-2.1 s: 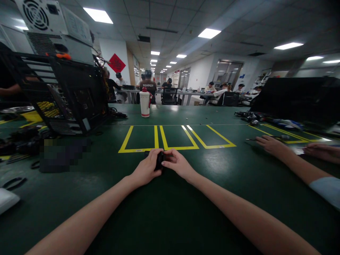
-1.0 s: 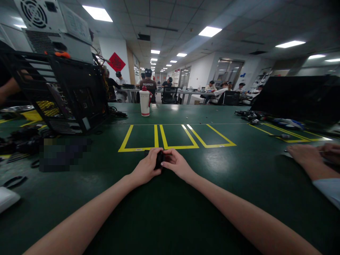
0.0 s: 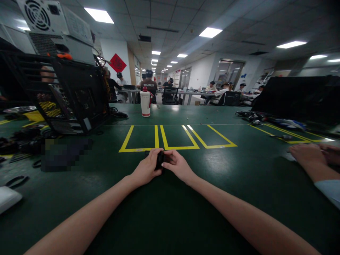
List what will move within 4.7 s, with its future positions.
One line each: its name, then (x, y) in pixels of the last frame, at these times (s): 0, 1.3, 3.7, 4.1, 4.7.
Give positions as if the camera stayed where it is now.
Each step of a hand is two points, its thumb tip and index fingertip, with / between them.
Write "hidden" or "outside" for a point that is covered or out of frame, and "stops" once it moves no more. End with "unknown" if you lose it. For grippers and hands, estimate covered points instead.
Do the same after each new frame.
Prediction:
black computer mouse: (159, 159) (162, 158) hidden hidden (158, 167)
left hand: (161, 169)/(164, 151) (163, 162)/(160, 148) unknown
right hand: (164, 165)/(164, 154) (165, 166)/(164, 156) (214, 244)/(206, 223) (204, 253)/(196, 236) (161, 173)/(161, 162)

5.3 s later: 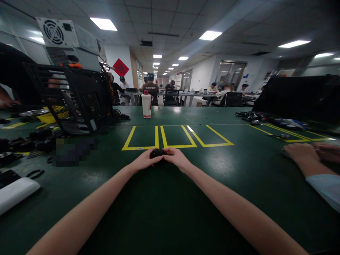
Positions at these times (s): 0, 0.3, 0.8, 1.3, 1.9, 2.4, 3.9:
black computer mouse: (157, 154) (160, 157) (159, 164) stops
left hand: (162, 157)/(161, 150) (158, 160)/(162, 148) (163, 173)/(164, 151) stops
right hand: (163, 157)/(162, 150) (165, 163)/(163, 153) (167, 169)/(163, 158) (166, 164)/(164, 156) (166, 163)/(164, 157) (165, 163)/(163, 158) (164, 166)/(163, 158)

